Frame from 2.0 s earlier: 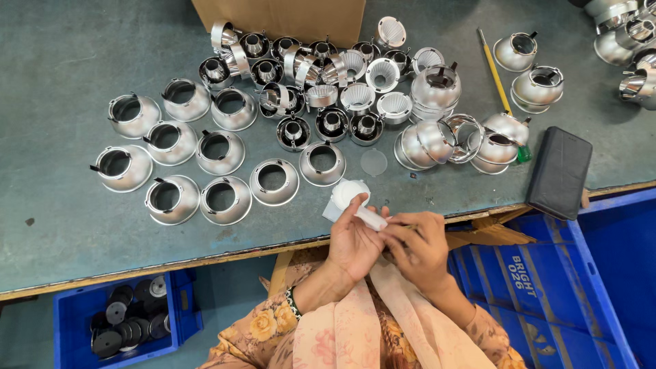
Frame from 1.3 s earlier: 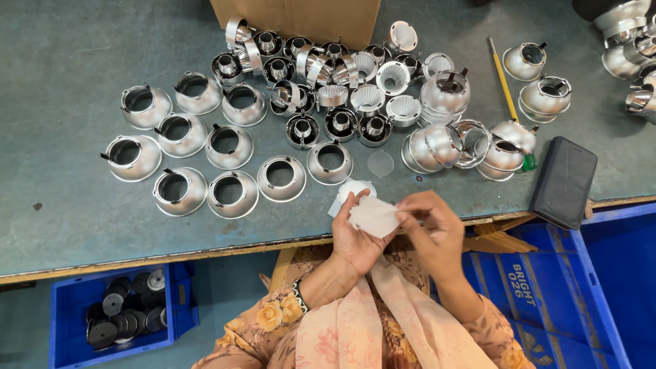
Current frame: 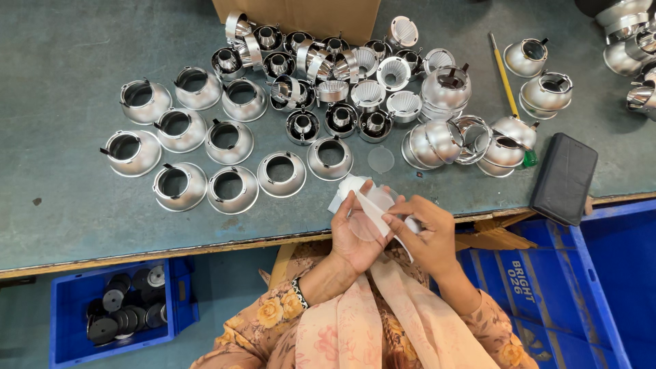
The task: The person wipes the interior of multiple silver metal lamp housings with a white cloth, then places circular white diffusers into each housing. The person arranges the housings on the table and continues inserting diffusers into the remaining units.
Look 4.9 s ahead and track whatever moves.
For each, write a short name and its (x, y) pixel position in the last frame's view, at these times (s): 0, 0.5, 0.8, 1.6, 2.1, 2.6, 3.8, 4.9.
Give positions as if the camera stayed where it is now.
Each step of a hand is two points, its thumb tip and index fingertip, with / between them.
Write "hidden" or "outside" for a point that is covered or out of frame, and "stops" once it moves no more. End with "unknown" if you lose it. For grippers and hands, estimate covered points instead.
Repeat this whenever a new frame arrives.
white wrapping tissue: (381, 216) (391, 219) (407, 225) (401, 222) (406, 223) (411, 211) (408, 250) (442, 228)
stack of translucent round diffusers: (369, 216) (366, 221) (379, 240) (387, 237) (393, 235) (393, 229) (373, 231) (385, 155)
left hand: (349, 191)/(368, 182) (353, 189)/(369, 180) (373, 205)/(395, 199) (384, 214)/(390, 203) (389, 215)/(398, 209) (385, 213)/(394, 207) (369, 202)/(379, 200) (382, 159)/(381, 132)
right hand: (386, 219)/(390, 213) (399, 208)/(401, 205) (420, 212)/(424, 216) (408, 212)/(410, 209) (417, 202)/(421, 205) (431, 188)/(429, 190) (386, 253)/(395, 221) (451, 218)/(442, 204)

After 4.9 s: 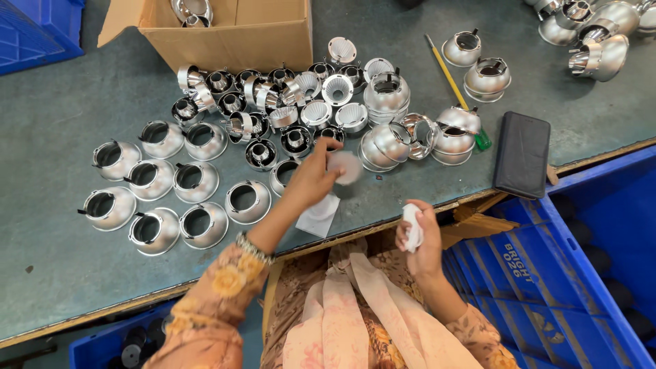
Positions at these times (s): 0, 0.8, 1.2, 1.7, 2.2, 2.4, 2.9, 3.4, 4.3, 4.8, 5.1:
white wrapping tissue: (412, 227) (417, 245) (399, 252) (401, 264) hidden hidden hidden hidden hidden hidden hidden
left hand: (342, 171)/(336, 146) (338, 164)/(350, 143) (396, 267)/(405, 241) (403, 268)/(404, 256) (269, 219)/(257, 209) (268, 224)/(251, 210) (268, 217)/(248, 203) (270, 219)/(255, 206) (275, 234)/(265, 219) (274, 241)/(263, 225) (274, 249)/(262, 227)
right hand: (418, 215)/(409, 203) (417, 230)/(421, 239) (413, 229)/(390, 233) (407, 267)/(394, 258) (475, 202)/(478, 195) (471, 197)/(475, 191) (458, 202)/(462, 201) (458, 206)/(467, 208) (349, 180)/(351, 177) (335, 180)/(338, 182) (335, 181)/(339, 183)

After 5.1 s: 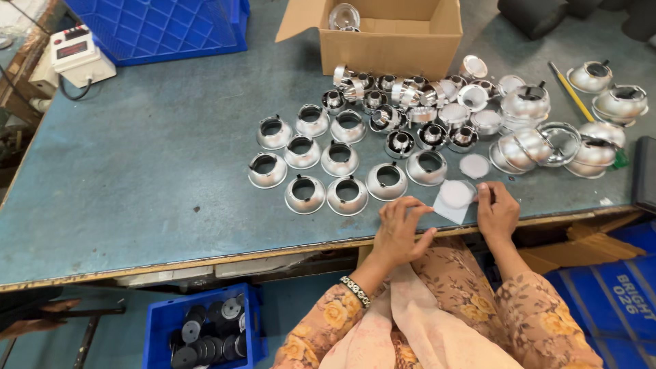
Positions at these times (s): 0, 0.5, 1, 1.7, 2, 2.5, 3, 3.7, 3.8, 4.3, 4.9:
silver lamp housing: (304, 194) (304, 194) (304, 194) (304, 194) (304, 194) (304, 194) (304, 194) (259, 200) (260, 202) (260, 194) (260, 194)
silver lamp housing: (346, 195) (346, 195) (346, 195) (346, 195) (346, 195) (346, 195) (336, 197) (301, 188) (304, 189) (302, 183) (302, 183)
silver lamp housing: (386, 180) (386, 180) (386, 180) (386, 180) (386, 180) (386, 180) (386, 180) (362, 144) stops
silver lamp housing: (516, 152) (516, 152) (516, 152) (535, 165) (544, 165) (538, 143) (400, 214) (347, 180) (364, 184) (347, 196) (350, 163)
silver lamp housing: (531, 146) (531, 146) (531, 146) (547, 164) (554, 167) (540, 141) (401, 206) (354, 173) (371, 178) (355, 190) (384, 173)
left hand: (432, 231)/(428, 208) (433, 229)/(434, 216) (438, 220)/(434, 206) (443, 216)/(442, 202) (453, 220)/(451, 206) (433, 225)/(430, 212) (348, 215)/(353, 202) (310, 206)/(300, 193) (311, 206)/(301, 192) (303, 205)/(294, 196) (369, 215)/(367, 199)
right hand: (480, 184)/(480, 187) (490, 195)/(491, 191) (520, 184)/(551, 129) (533, 191)/(547, 144) (535, 189)/(553, 145) (533, 170)/(567, 119) (420, 233)/(390, 207) (364, 200)/(337, 174) (377, 205)/(351, 175) (361, 220)/(339, 202) (389, 198)/(375, 168)

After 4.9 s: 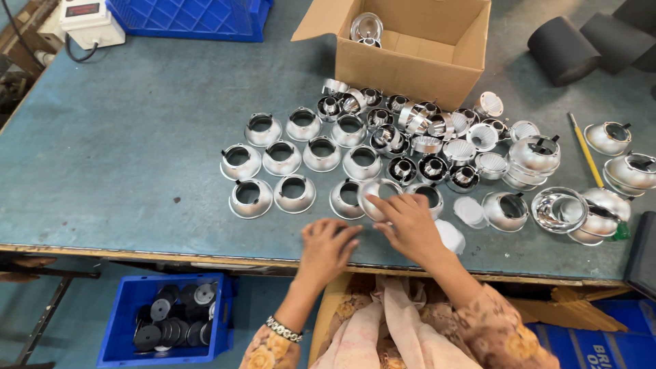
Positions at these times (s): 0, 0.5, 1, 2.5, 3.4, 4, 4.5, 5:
silver lamp housing: (250, 198) (250, 198) (250, 198) (250, 198) (245, 203) (220, 174) stops
silver lamp housing: (294, 193) (294, 193) (294, 193) (294, 193) (281, 172) (271, 160) stops
silver lamp housing: (556, 174) (556, 174) (556, 174) (513, 186) (525, 174) (356, 218) (243, 221) (236, 217)
silver lamp housing: (559, 168) (559, 168) (559, 168) (519, 181) (530, 169) (362, 208) (266, 190) (290, 197)
silver lamp housing: (563, 162) (563, 162) (563, 162) (526, 175) (537, 165) (368, 203) (264, 187) (289, 191)
silver lamp housing: hidden hidden (554, 153) (535, 168) (543, 159) (377, 195) (264, 183) (288, 186)
left hand: (355, 241)/(356, 225) (356, 233)/(353, 214) (367, 232)/(361, 218) (344, 236)/(340, 226) (301, 197)/(295, 183) (225, 199)/(219, 189) (228, 218)/(213, 208) (246, 219)/(219, 206)
right hand: (378, 229)/(369, 196) (384, 218)/(379, 197) (535, 189)/(559, 135) (531, 192)/(523, 149) (542, 180)/(533, 141) (387, 232)/(360, 194) (273, 216)/(239, 189) (300, 212)/(264, 193)

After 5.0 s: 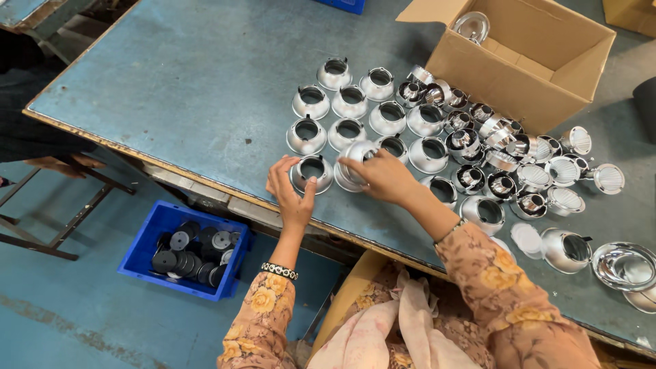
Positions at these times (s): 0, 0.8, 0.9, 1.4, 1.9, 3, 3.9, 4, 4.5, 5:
silver lamp housing: (567, 250) (567, 250) (567, 250) (567, 250) (567, 250) (567, 250) (567, 250) (567, 250) (569, 243) (432, 218)
silver lamp housing: (312, 173) (308, 173) (307, 172) (307, 164) (298, 149) (286, 152) (263, 140) stops
silver lamp housing: (357, 165) (388, 180) stops
silver lamp housing: (362, 159) (403, 163) (408, 164) (316, 190) (313, 164) (327, 186) (307, 171) (303, 167) (313, 169) (301, 163)
silver lamp housing: (623, 266) (623, 266) (623, 266) (623, 266) (623, 266) (606, 254) (338, 200) (331, 195) stops
left hand: (316, 179)/(297, 159) (313, 178)/(294, 159) (312, 178)/(294, 160) (291, 182)/(279, 166) (312, 176)/(305, 159) (310, 173)/(299, 162) (307, 163)/(270, 148) (309, 163)/(272, 147) (314, 169)/(294, 159) (306, 164)/(283, 152)
right hand: (365, 187)/(338, 159) (404, 192)/(380, 157) (405, 197)/(384, 161) (325, 219)/(297, 188) (309, 194)/(299, 178) (641, 253)/(641, 252) (351, 214)/(338, 200) (341, 210)/(331, 192) (563, 239)/(587, 227) (462, 243)/(457, 236)

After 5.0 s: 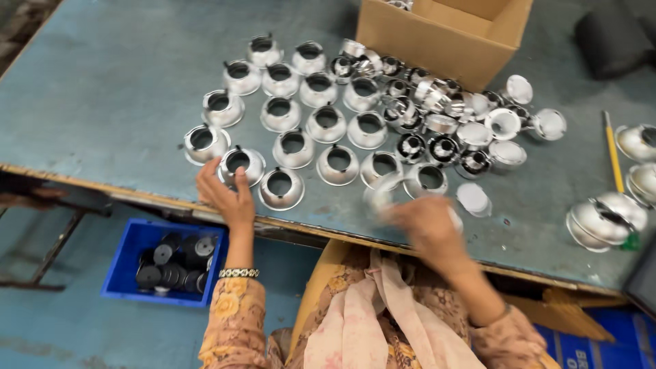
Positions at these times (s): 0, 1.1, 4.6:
silver lamp housing: (385, 198) (341, 182) (341, 182)
silver lamp housing: (241, 166) (253, 160) (251, 154)
stack of silver lamp housings: (605, 221) (630, 224) (582, 230)
left hand: (243, 167)/(218, 158) (261, 165)/(241, 160) (263, 165)/(248, 152)
right hand: (408, 221)/(401, 216) (621, 227)/outside (557, 250)/(573, 206)

